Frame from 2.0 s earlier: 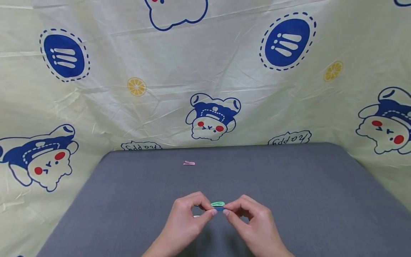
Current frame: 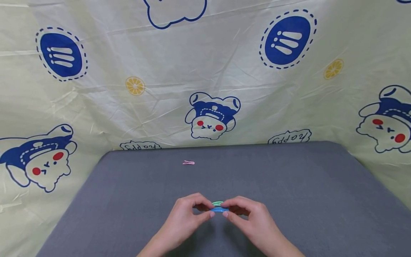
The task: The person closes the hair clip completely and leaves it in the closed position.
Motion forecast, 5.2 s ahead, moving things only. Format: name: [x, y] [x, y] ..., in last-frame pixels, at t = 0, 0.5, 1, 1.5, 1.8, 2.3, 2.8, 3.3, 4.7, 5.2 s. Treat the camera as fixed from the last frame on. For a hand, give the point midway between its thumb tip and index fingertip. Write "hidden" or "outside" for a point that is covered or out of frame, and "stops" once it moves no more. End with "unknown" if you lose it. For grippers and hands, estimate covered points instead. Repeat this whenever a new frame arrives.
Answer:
left hand: [222, 210] [223, 210] [221, 215] [220, 213] [221, 215] [220, 217] [221, 216] [220, 215] [191, 169] [186, 163]
right hand: [228, 207] [229, 211] [229, 215] [229, 214] [229, 215] [229, 216] [230, 215] [229, 214] [210, 170] [203, 159]

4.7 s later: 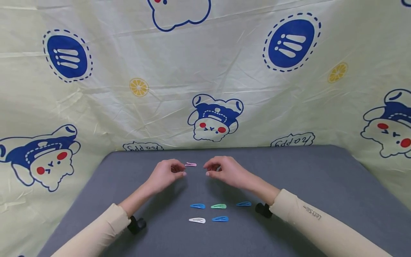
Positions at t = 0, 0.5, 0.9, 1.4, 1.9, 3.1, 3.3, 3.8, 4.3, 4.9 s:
pink snap hair clip: [191, 164] [191, 164] [191, 164] [191, 164] [189, 164] [192, 164] [193, 165] [198, 163] [205, 165] [216, 175]
left hand: [193, 171] [188, 164] [188, 164] [190, 164] [189, 164] [189, 163] [190, 163] [192, 163] [199, 164] [207, 172]
right hand: [212, 172] [205, 161] [202, 159] [201, 161] [200, 163] [203, 165] [204, 165] [208, 163] [215, 166] [227, 178]

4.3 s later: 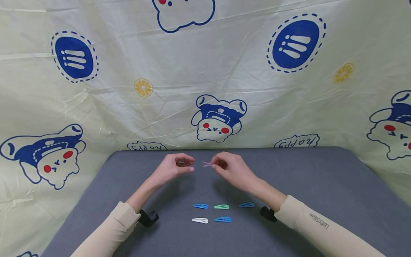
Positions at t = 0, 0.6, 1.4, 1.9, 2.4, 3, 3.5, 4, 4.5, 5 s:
pink snap hair clip: [208, 165] [219, 175] [229, 191] [228, 203] [228, 211] [228, 213] [227, 214] [226, 217] [227, 216] [227, 213]
left hand: [202, 165] [210, 173] [221, 188] [228, 201] [231, 210] [233, 215] [232, 214] [231, 218] stops
right hand: [218, 166] [230, 178] [241, 192] [240, 204] [240, 210] [239, 212] [239, 214] [238, 217] [238, 216] [240, 213]

